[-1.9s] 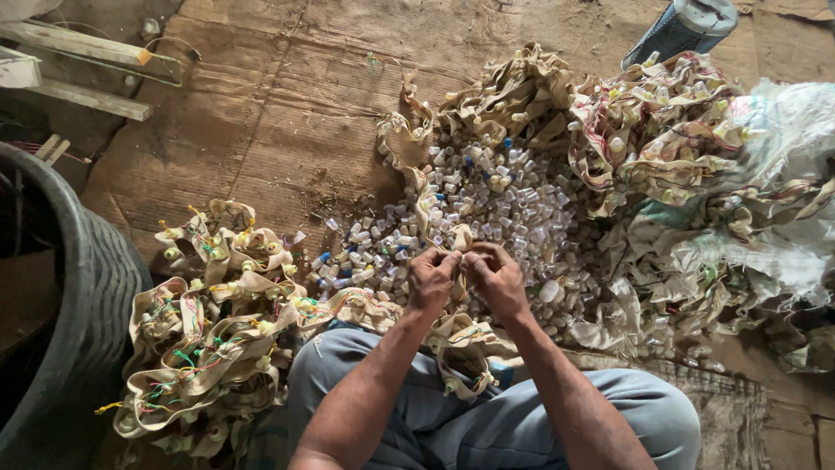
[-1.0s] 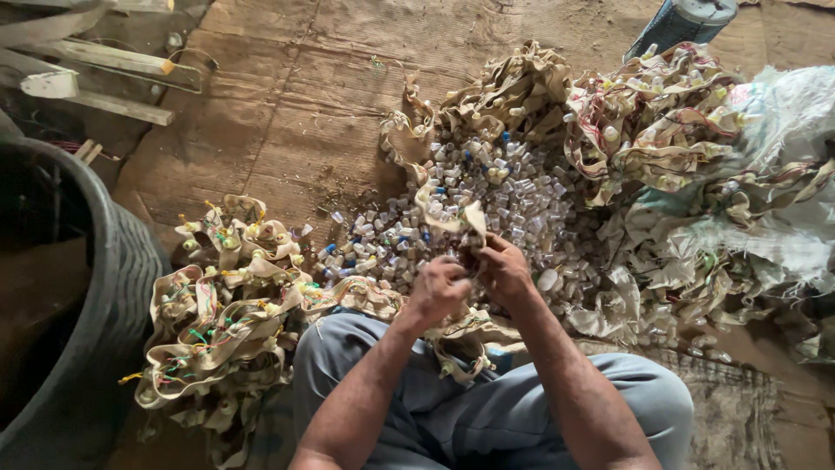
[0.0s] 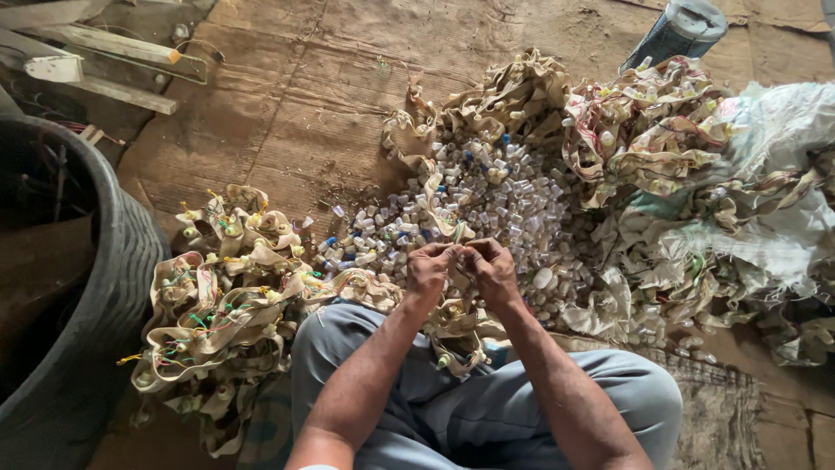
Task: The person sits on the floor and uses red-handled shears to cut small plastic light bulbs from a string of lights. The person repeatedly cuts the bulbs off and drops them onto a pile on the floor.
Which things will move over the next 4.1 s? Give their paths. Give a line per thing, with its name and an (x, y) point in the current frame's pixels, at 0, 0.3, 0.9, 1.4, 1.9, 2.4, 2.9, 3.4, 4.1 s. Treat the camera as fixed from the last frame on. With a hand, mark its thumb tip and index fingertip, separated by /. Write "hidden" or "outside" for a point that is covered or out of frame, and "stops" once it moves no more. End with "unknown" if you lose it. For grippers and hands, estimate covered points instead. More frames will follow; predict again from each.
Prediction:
left hand: (458, 247)/(460, 247) (452, 244)/(453, 247) (444, 241)/(446, 244) (446, 248)/(441, 240) (448, 241)/(446, 247) (442, 243)/(441, 246) (448, 269)/(465, 262) (455, 247)/(460, 247) (450, 244)/(457, 254)
right hand: (470, 250)/(466, 249) (468, 245)/(465, 246) (500, 231)/(503, 224) (471, 243)/(464, 243) (468, 248)/(465, 244) (483, 251)/(475, 241) (481, 236)/(471, 237) (463, 243)/(458, 248) (468, 249)/(467, 242)

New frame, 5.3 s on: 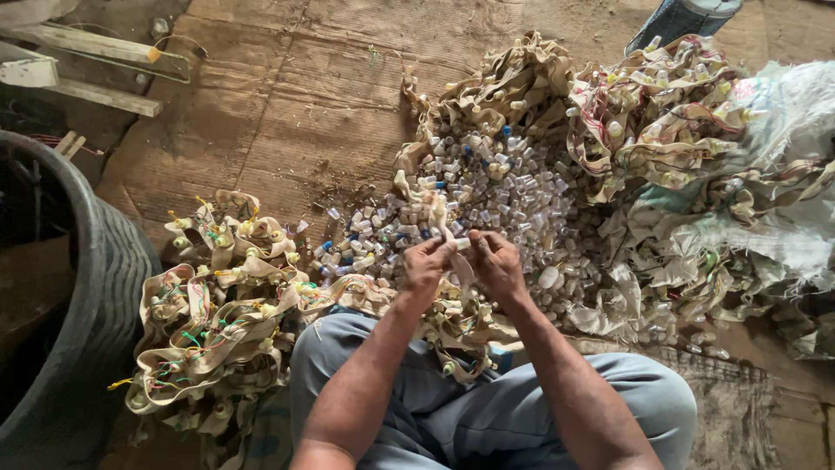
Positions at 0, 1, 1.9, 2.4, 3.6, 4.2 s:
left hand: (451, 244)/(455, 240) (461, 252)/(466, 251) (448, 253)/(450, 244) (453, 247)/(459, 245) (456, 265)/(467, 272) (450, 250)/(456, 253)
right hand: (473, 236)/(471, 242) (503, 236)/(513, 213) (459, 268)/(451, 252) (461, 253)/(462, 250) (482, 237)/(471, 234) (467, 254)/(466, 246)

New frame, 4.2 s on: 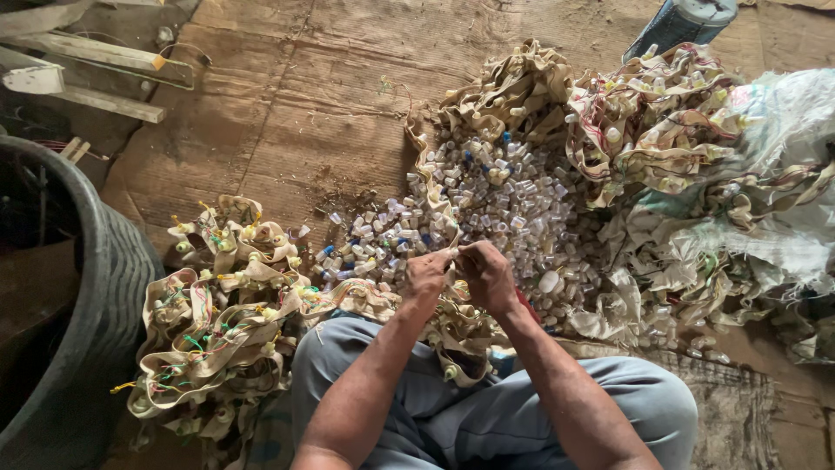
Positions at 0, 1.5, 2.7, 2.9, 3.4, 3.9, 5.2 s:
beige fabric light string with small bulbs: (454, 264) (478, 268) (452, 263) (452, 263) (456, 264) (471, 278) (461, 277)
left hand: (448, 253)/(454, 256) (472, 275)/(481, 273) (448, 243)/(458, 258) (449, 242)/(460, 254) (448, 254)/(457, 261) (466, 284)/(472, 274) (449, 250)/(462, 260)
right hand: (465, 257)/(463, 249) (488, 237)/(474, 241) (466, 251)/(468, 245) (463, 253)/(461, 244) (489, 253)/(489, 241) (480, 243)/(477, 231) (463, 259)/(463, 252)

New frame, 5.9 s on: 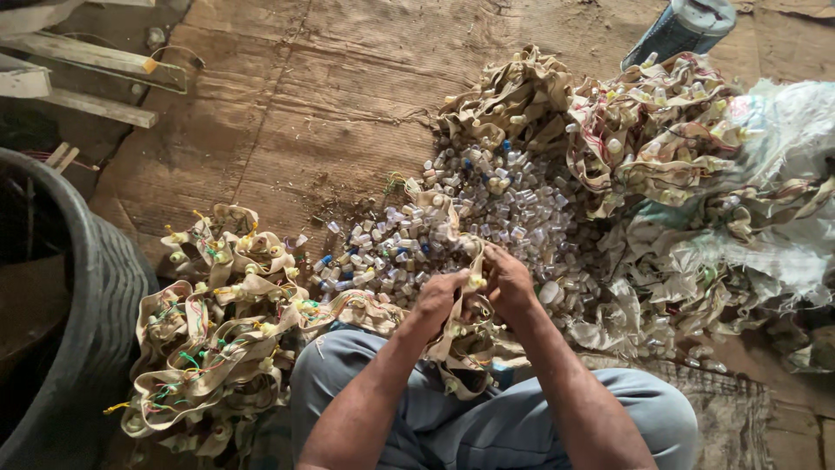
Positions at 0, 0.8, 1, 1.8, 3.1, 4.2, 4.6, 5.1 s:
beige fabric light string with small bulbs: (472, 290) (463, 297) (463, 300) (465, 302) (466, 307) (465, 309) (467, 315) (471, 317)
left hand: (464, 271)/(477, 286) (455, 260)/(459, 258) (452, 259)/(459, 265) (455, 260)/(462, 263) (454, 270)/(454, 252) (453, 274)/(456, 256) (455, 276)/(459, 258) (466, 274)/(470, 262)
right hand: (490, 247)/(476, 244) (470, 257)/(467, 252) (468, 264)/(465, 255) (506, 253)/(510, 235) (472, 268)/(464, 254) (467, 262)/(468, 257) (466, 266)/(469, 253) (496, 248)/(502, 240)

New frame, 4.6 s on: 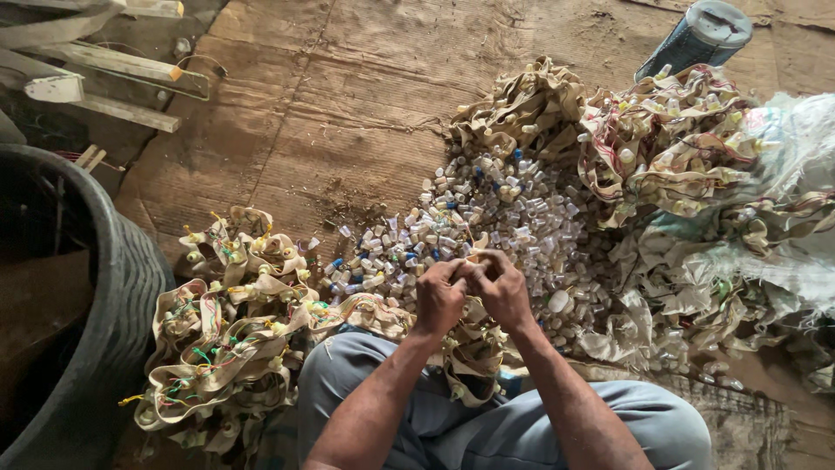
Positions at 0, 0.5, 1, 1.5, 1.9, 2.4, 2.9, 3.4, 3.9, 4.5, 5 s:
beige fabric light string with small bulbs: (472, 319) (476, 320) (479, 319) (470, 326) (475, 330) (473, 328) (475, 330) (473, 330) (470, 329) (476, 323) (478, 335)
left hand: (461, 279)/(464, 261) (471, 278)/(476, 265) (480, 286)/(478, 282) (460, 269)/(461, 266) (469, 274)/(467, 276) (461, 270)/(463, 269) (459, 267)/(462, 272) (461, 267)/(460, 273) (456, 265)/(454, 266) (469, 275)/(475, 261) (484, 286)/(482, 272)
right hand: (472, 270)/(475, 257) (502, 252)/(508, 244) (503, 253)/(498, 246) (468, 267)/(471, 264) (486, 256)/(480, 262) (480, 262)/(475, 260) (477, 266)/(473, 258) (484, 278)/(474, 263) (510, 269)/(506, 252) (496, 275)/(492, 259) (494, 293)/(489, 283)

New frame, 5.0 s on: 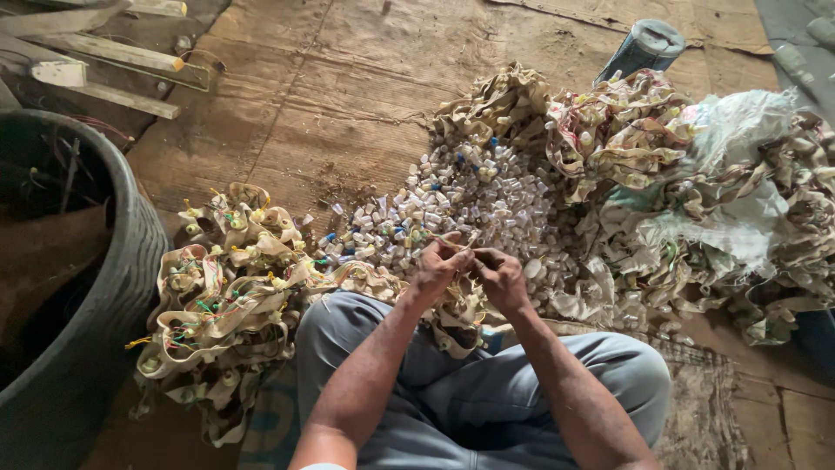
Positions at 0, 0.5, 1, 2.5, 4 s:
beige fabric light string with small bulbs: (461, 298) (456, 293) (424, 295) (437, 206) (413, 187)
left hand: (466, 254)/(464, 244) (444, 235)/(450, 239) (404, 228)/(404, 236) (431, 280)/(415, 271) (434, 248)/(439, 249)
right hand: (474, 258)/(470, 251) (480, 255)/(476, 243) (444, 329)/(444, 268) (491, 238)/(492, 227) (443, 264)/(440, 260)

